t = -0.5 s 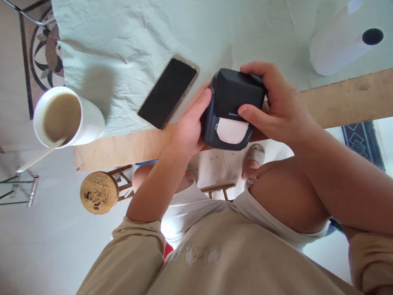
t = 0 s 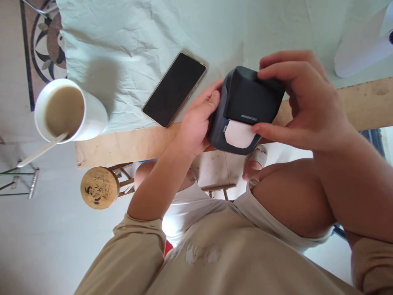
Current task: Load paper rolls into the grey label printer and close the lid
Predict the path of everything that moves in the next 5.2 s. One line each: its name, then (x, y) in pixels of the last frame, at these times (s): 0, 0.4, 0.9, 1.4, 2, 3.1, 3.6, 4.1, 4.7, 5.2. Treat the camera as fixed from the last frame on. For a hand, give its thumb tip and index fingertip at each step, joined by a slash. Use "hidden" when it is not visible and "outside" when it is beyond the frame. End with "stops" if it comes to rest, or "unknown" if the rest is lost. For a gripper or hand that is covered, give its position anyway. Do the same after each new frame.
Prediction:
grey label printer: (244, 110) (245, 108) (251, 110) (251, 111) (252, 111) (250, 112) (246, 115) (247, 115) (252, 110) (252, 110)
white paper roll with narrow core: hidden (249, 108) (251, 113) (382, 42) (311, 76) stops
white paper roll with wide core: (365, 45) (365, 45) (365, 45) hidden hidden hidden (282, 96) (264, 108) (253, 115) (253, 116)
left hand: (221, 88)/(236, 80) (238, 93)/(244, 82) (244, 99)/(254, 84) (242, 97)/(251, 84) (240, 97)/(251, 86) (240, 99)/(251, 88) (242, 97)/(251, 88) (242, 98)/(251, 88) (251, 126)/(242, 70) (253, 123)/(243, 70)

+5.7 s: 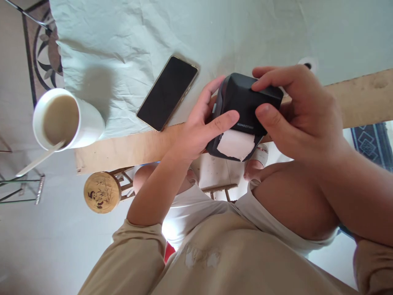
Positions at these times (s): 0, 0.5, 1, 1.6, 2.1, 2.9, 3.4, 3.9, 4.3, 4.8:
grey label printer: (244, 113) (244, 114) (242, 117) (240, 111) (241, 105) (243, 107) (238, 108) stops
white paper roll with wide core: hidden hidden hidden hidden (250, 105) (249, 109) (281, 94) (319, 76) (355, 59) (355, 59)
left hand: (246, 103)/(234, 81) (235, 101)/(240, 88) (220, 89)/(240, 87) (212, 84)/(231, 75) (227, 86)/(241, 69) (230, 95)/(245, 80) (227, 89)/(237, 79) (226, 92)/(238, 80) (228, 90)/(240, 81) (231, 90)/(241, 77)
right hand: (253, 115)/(251, 90) (240, 121)/(245, 83) (257, 118)/(260, 88) (246, 132)/(258, 84) (290, 79)/(300, 73) (248, 117)/(246, 98) unknown

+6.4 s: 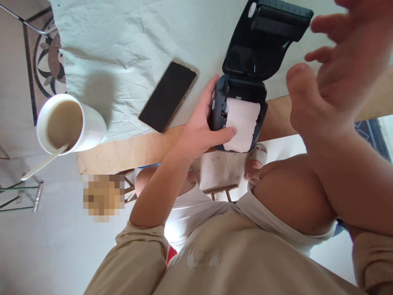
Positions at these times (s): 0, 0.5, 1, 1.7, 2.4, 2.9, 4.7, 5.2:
grey label printer: (240, 107) (241, 102) (241, 105) (239, 107) (237, 105) (239, 102) (233, 102) (233, 103)
white paper roll with narrow core: (243, 115) hidden hidden hidden hidden (239, 105) (274, 82) (274, 82)
white paper roll with wide core: (338, 61) (338, 61) (338, 61) (338, 61) (338, 61) (338, 61) (338, 61) (321, 65)
right hand: (293, 76)/outside (253, 110)/(266, 105) (247, 111)/(251, 75) (247, 111)/(248, 73) (243, 127)/(245, 66) (291, 71)/(304, 61) unknown

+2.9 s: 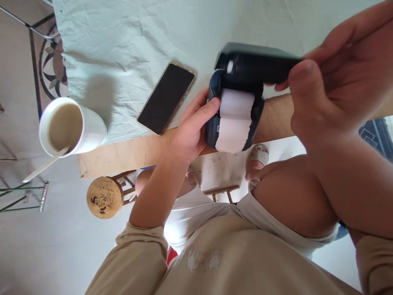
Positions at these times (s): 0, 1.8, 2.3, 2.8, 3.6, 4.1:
white paper roll with narrow core: (236, 107) (272, 83) stops
white paper roll with wide core: (339, 60) (339, 60) (316, 67) hidden (232, 113) hidden
left hand: (222, 93)/(230, 89) (214, 92)/(221, 95) (216, 89)/(224, 96) (218, 89)/(227, 96) (235, 120)/(213, 73) (238, 121)/(219, 72)

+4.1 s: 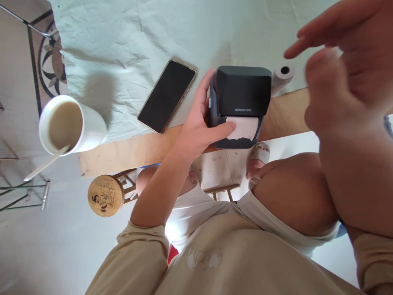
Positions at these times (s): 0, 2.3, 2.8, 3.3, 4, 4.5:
grey label printer: (240, 104) (238, 108) (227, 98) (230, 97) (230, 97) (232, 101)
white paper roll with narrow core: (281, 77) (281, 77) (281, 77) (281, 77) (298, 63) (254, 82)
white paper roll with wide core: hidden (245, 106) (284, 83) (329, 55) stops
left hand: (239, 119)/(221, 68) (226, 90)/(235, 101) (200, 81)/(228, 90) (204, 82)/(230, 88) (205, 82)/(229, 91) (215, 83)/(227, 91)

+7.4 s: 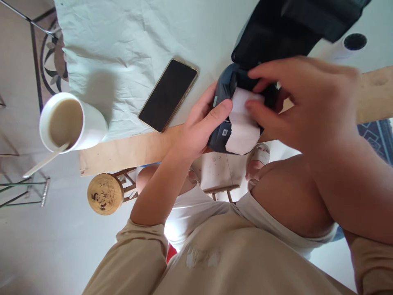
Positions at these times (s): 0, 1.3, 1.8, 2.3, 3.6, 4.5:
white paper roll with narrow core: (246, 108) (278, 77) (278, 77) (278, 77) (278, 77) hidden
left hand: (234, 88)/(242, 85) (213, 83)/(226, 87) (214, 84)/(225, 81) (219, 87)/(229, 80) (238, 118)/(230, 79) (207, 85)/(230, 92)

